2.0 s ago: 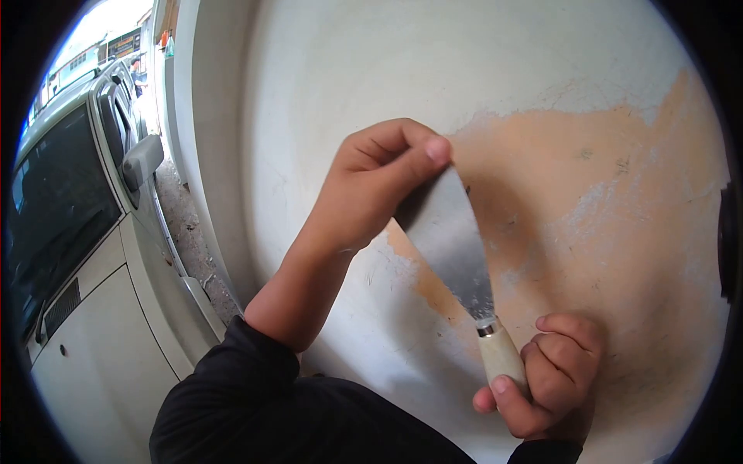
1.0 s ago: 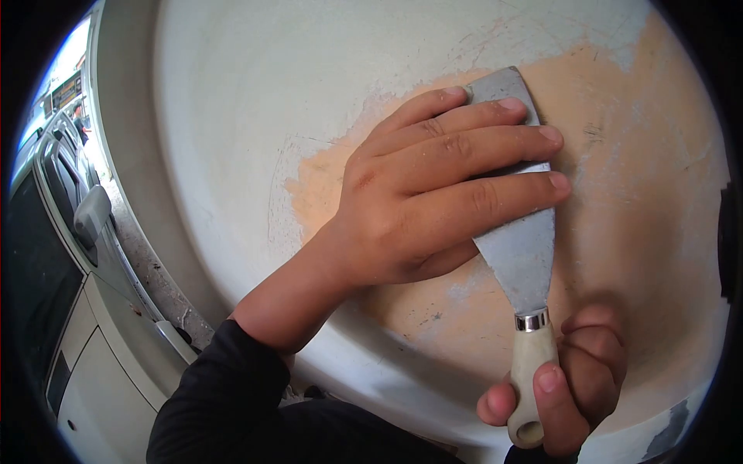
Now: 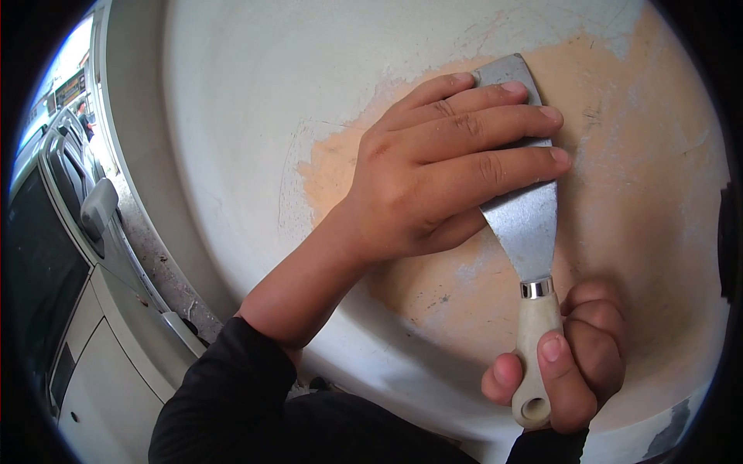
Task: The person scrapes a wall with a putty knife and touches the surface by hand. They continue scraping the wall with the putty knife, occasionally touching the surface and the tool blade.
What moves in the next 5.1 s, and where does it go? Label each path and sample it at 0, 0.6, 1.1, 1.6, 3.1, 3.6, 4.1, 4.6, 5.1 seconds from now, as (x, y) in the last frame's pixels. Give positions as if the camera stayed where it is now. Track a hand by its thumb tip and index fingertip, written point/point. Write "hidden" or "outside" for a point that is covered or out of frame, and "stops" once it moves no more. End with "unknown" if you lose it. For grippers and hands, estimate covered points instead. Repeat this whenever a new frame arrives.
putty knife with cream handle: (531, 248) (533, 243) (529, 247) (525, 251) (523, 257) (529, 238) (528, 232) (533, 232) (510, 237)
left hand: (524, 187)/(550, 159) (526, 185)/(553, 155) (522, 186)/(550, 159) (518, 187)/(550, 162) (524, 196)/(550, 173) (523, 177)/(554, 152) (524, 169)/(556, 139) (520, 167)/(554, 143) (511, 171)/(541, 152)
right hand: (505, 359)/(550, 348) (510, 353)/(554, 337) (505, 361)/(549, 347) (504, 351)/(540, 354) (472, 362)/(525, 358) (481, 348)/(537, 344) (481, 334)/(535, 340) (487, 328)/(543, 342) (467, 316)/(521, 325)

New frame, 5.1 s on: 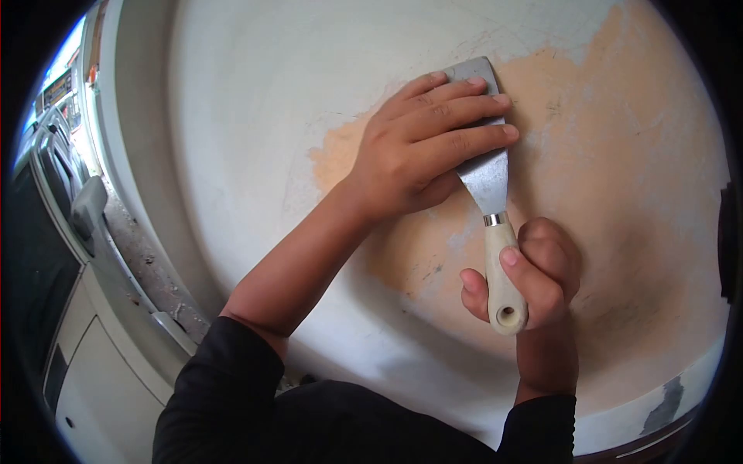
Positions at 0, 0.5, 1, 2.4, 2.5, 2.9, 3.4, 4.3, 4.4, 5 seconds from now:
putty knife with cream handle: (491, 197) (320, 320) (347, 369) hidden hidden (460, 438) (447, 435) (522, 177) (538, 170) (516, 198)
left hand: (490, 151)/(511, 133) (337, 286)/(340, 283) (359, 363)/(374, 355) unknown
right hand: (461, 267)/(508, 259) (409, 396)/(418, 384) (409, 384)/(412, 373) unknown

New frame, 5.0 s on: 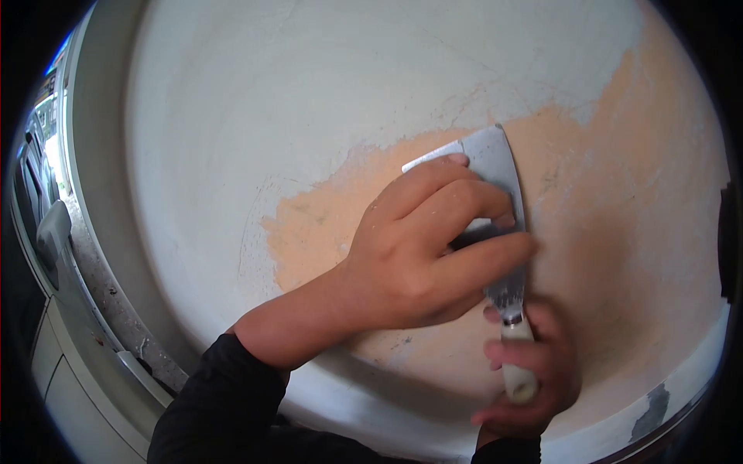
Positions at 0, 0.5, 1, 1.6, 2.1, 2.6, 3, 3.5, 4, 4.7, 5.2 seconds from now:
putty knife with cream handle: (506, 285) (497, 292) (497, 289) (509, 285) (503, 287) (498, 283) (503, 289) (497, 292) (498, 293) (496, 287) (487, 274)
left hand: (495, 259)/(523, 243) (489, 248)/(516, 214) (479, 244)/(510, 217) (487, 242)/(516, 204) (488, 238)/(517, 204) (482, 235)/(514, 198) (488, 238)/(513, 207) (485, 239)/(512, 211) (480, 239)/(510, 212) (481, 235)/(509, 208) (484, 215)/(503, 192)
right hand: (463, 405)/(495, 343) (460, 393)/(518, 338) (465, 384)/(514, 334) (508, 389)/(537, 324) (504, 398)/(529, 326) (489, 388)/(525, 322) (496, 388)/(528, 329) (485, 386)/(521, 332) (495, 384)/(528, 327) (492, 382)/(525, 327) (470, 346)/(503, 307)

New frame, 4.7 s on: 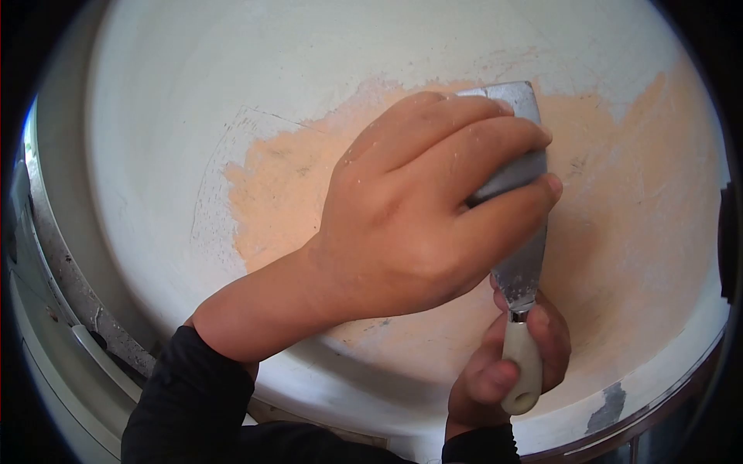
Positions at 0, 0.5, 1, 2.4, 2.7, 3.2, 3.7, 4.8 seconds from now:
putty knife with cream handle: (517, 270) (506, 255) (446, 234) (482, 263) (524, 265) (529, 275) stops
left hand: (500, 209)/(543, 185) (504, 188)/(538, 166) (473, 163)/(503, 144) (486, 168)/(525, 156) (508, 184)/(545, 159) (509, 206)/(541, 167) (500, 206)/(537, 170) (489, 207)/(542, 175)
right hand: (507, 376)/(539, 316) (476, 334)/(519, 292) outside (462, 321)/(493, 276) (527, 310)/(547, 278) (534, 307)/(547, 274) (517, 295)/(538, 273) (529, 284)/(542, 273)

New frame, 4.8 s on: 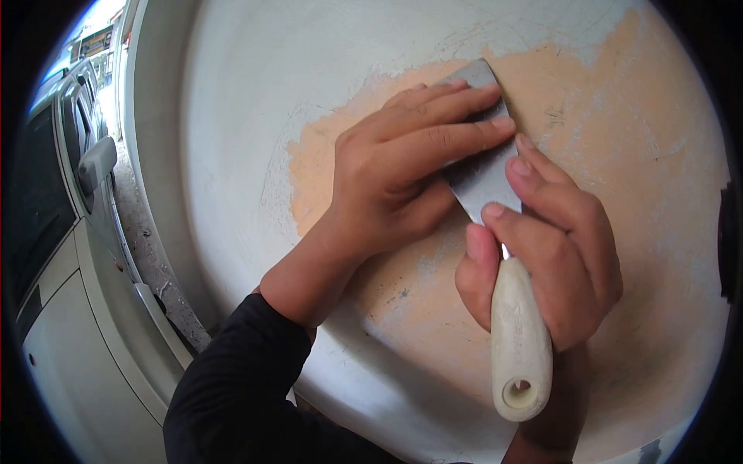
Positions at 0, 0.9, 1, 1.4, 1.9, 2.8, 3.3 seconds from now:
putty knife with cream handle: (497, 220) (494, 219) (490, 219) (496, 223) (526, 212) (546, 217) (536, 204)
left hand: (468, 165)/(502, 123) (483, 169)/(502, 122) (479, 164)/(500, 121) (477, 163)/(502, 122) (472, 178)/(508, 116) (479, 179)/(524, 146) (499, 221)/(525, 157)
right hand: (481, 214)/(503, 209) (451, 300)/(515, 249) (434, 383)/(508, 330) (461, 384)/(500, 364) (528, 372)/(549, 344) (592, 391)/(582, 344) (596, 358)/(582, 318)

